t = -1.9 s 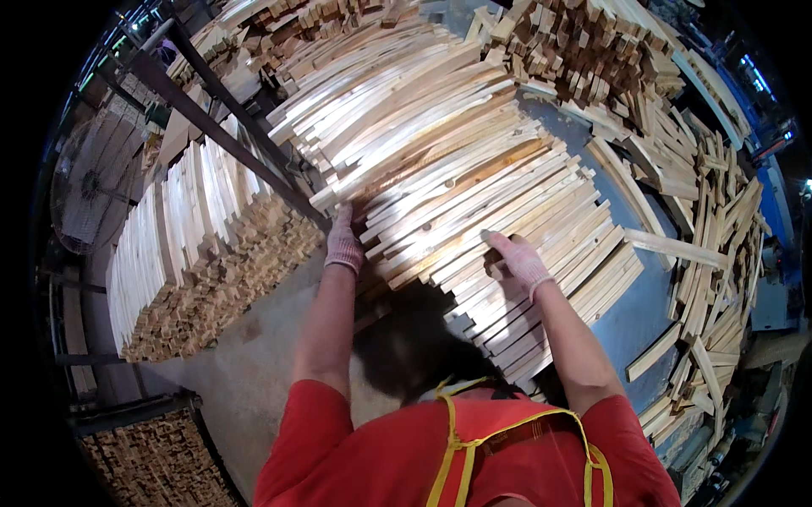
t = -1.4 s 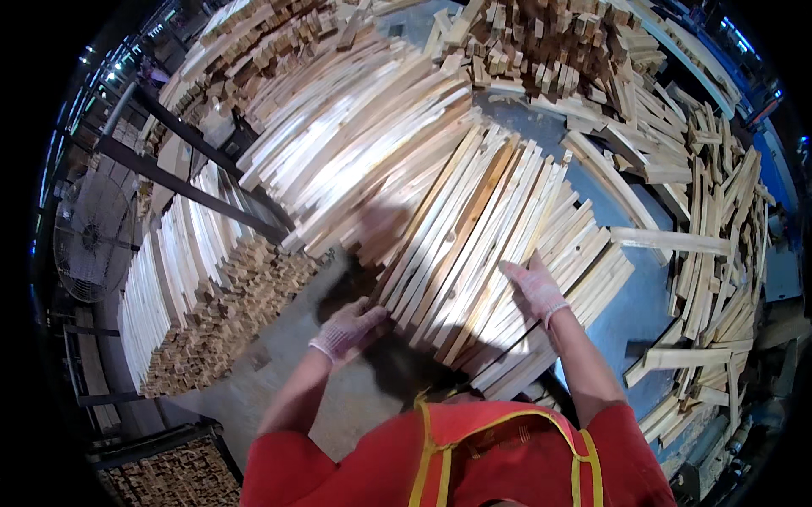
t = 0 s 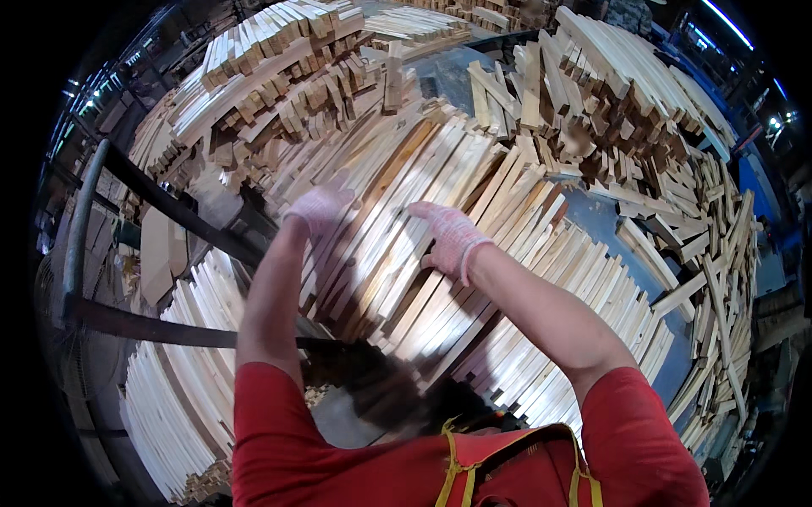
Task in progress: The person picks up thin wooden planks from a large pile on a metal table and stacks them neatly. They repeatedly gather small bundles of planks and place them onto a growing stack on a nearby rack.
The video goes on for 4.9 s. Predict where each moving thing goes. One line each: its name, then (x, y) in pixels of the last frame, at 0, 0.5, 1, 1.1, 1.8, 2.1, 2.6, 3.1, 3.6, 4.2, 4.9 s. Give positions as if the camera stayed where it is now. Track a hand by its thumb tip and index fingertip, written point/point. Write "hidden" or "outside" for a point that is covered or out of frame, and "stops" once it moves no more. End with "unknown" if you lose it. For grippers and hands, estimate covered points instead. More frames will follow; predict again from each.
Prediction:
bundle of thin wooden planks: (391, 222) (428, 227) (341, 291) stops
bundle of thin wooden planks: (571, 323) (571, 323) (571, 323) (571, 323) (548, 347) (570, 356) (573, 373) (571, 376) (410, 360) (261, 310) (258, 327)
left hand: (351, 194)/(340, 175) (359, 192)/(343, 171) (357, 210)/(340, 177) (352, 224)/(335, 187) (496, 397)/(490, 400) (543, 417)/(521, 402) (559, 442)/(538, 404) (508, 501)/(500, 455) outside (224, 403)/(210, 393) (217, 375)/(197, 370)
right hand: (403, 240)/(402, 218) (473, 273)/(481, 266) (547, 306)/(549, 281) (599, 331)/(610, 316) (623, 392)/(627, 375) (635, 388)/(637, 380) (608, 430)/(614, 416) (596, 456)/(582, 441) (474, 489)/(472, 454) (233, 296)/(248, 285) (209, 360)/(211, 326)

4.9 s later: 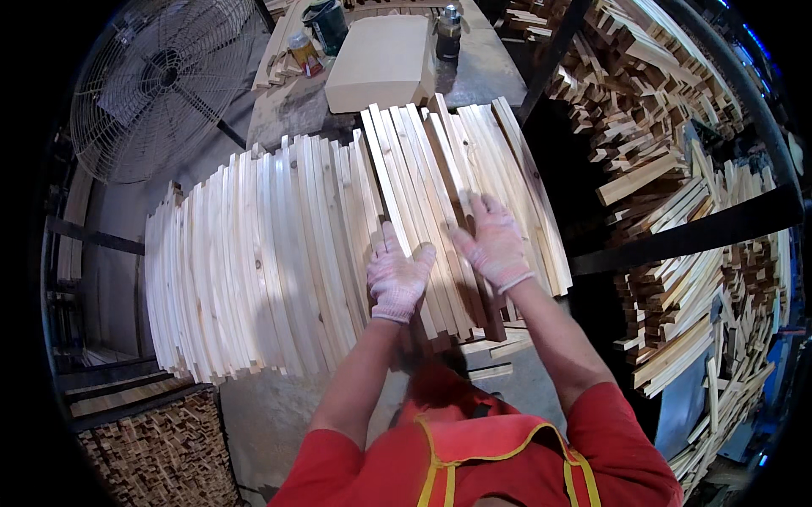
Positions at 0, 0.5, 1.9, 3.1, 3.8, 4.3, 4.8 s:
bundle of thin wooden planks: (459, 218) (463, 213) (445, 232) (427, 225) (528, 230) stops
left hand: (427, 249)/(381, 225) (431, 227)/(381, 201) (367, 235)/(345, 216) (358, 278)/(341, 248) (361, 262)/(338, 237) (537, 383)/(555, 376) (607, 454)/(624, 434)
right hand: (454, 229)/(478, 194) (445, 253)/(461, 218) (424, 245)/(435, 216) (515, 152)/(534, 149) (389, 250)/(403, 208) (576, 436)/(583, 423) (599, 488)/(602, 481)

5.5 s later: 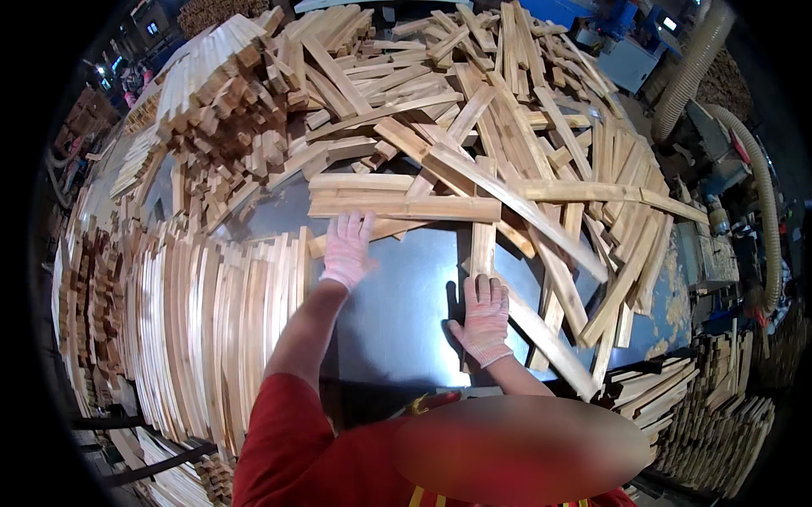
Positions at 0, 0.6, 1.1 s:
pale flat wooden plank: (483, 228) (477, 105) (477, 105)
light wooden plank: (403, 208) (452, 156) (427, 306)
tan wooden plank: (378, 229) (441, 207) (403, 285)
long narrow wooden plank: (548, 340) (592, 260) (503, 238)
left hand: (375, 257)/(365, 212) (380, 242)/(383, 194) (398, 373)/(364, 339)
right hand: (454, 322)/(471, 278) (559, 263)/(563, 229) (494, 299)/(493, 267)

